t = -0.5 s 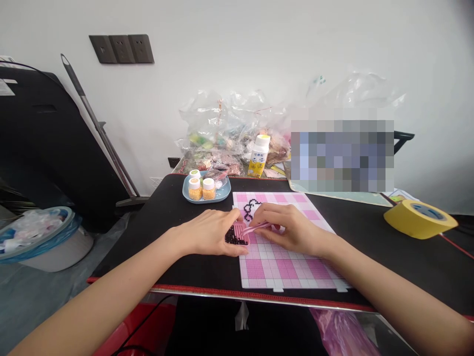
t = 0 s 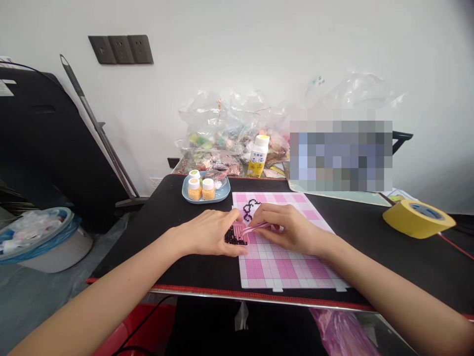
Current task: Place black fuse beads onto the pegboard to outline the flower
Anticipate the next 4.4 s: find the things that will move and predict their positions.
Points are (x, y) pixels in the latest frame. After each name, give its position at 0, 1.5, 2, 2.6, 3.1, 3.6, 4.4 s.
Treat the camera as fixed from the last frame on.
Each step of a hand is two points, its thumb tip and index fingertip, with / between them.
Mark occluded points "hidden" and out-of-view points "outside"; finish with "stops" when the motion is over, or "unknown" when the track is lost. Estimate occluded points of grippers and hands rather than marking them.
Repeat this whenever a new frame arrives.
pink tweezers: (256, 227) (273, 208) (265, 215) stops
left hand: (247, 252)/(240, 227) (249, 254)/(242, 230) (248, 254)/(242, 230) (248, 253)/(250, 222) stops
right hand: (257, 231)/(250, 230) (269, 211)/(264, 211) (267, 217)/(262, 216) stops

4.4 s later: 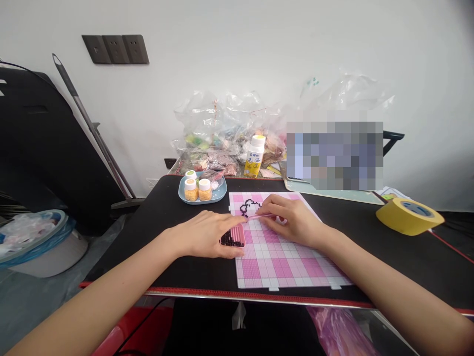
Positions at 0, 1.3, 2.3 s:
pink tweezers: (258, 218) (253, 232) (253, 228)
left hand: (245, 254)/(249, 220) (245, 257)/(239, 229) (245, 256)/(238, 229)
right hand: (264, 219)/(255, 216) (258, 235)/(248, 235) (258, 230)/(248, 230)

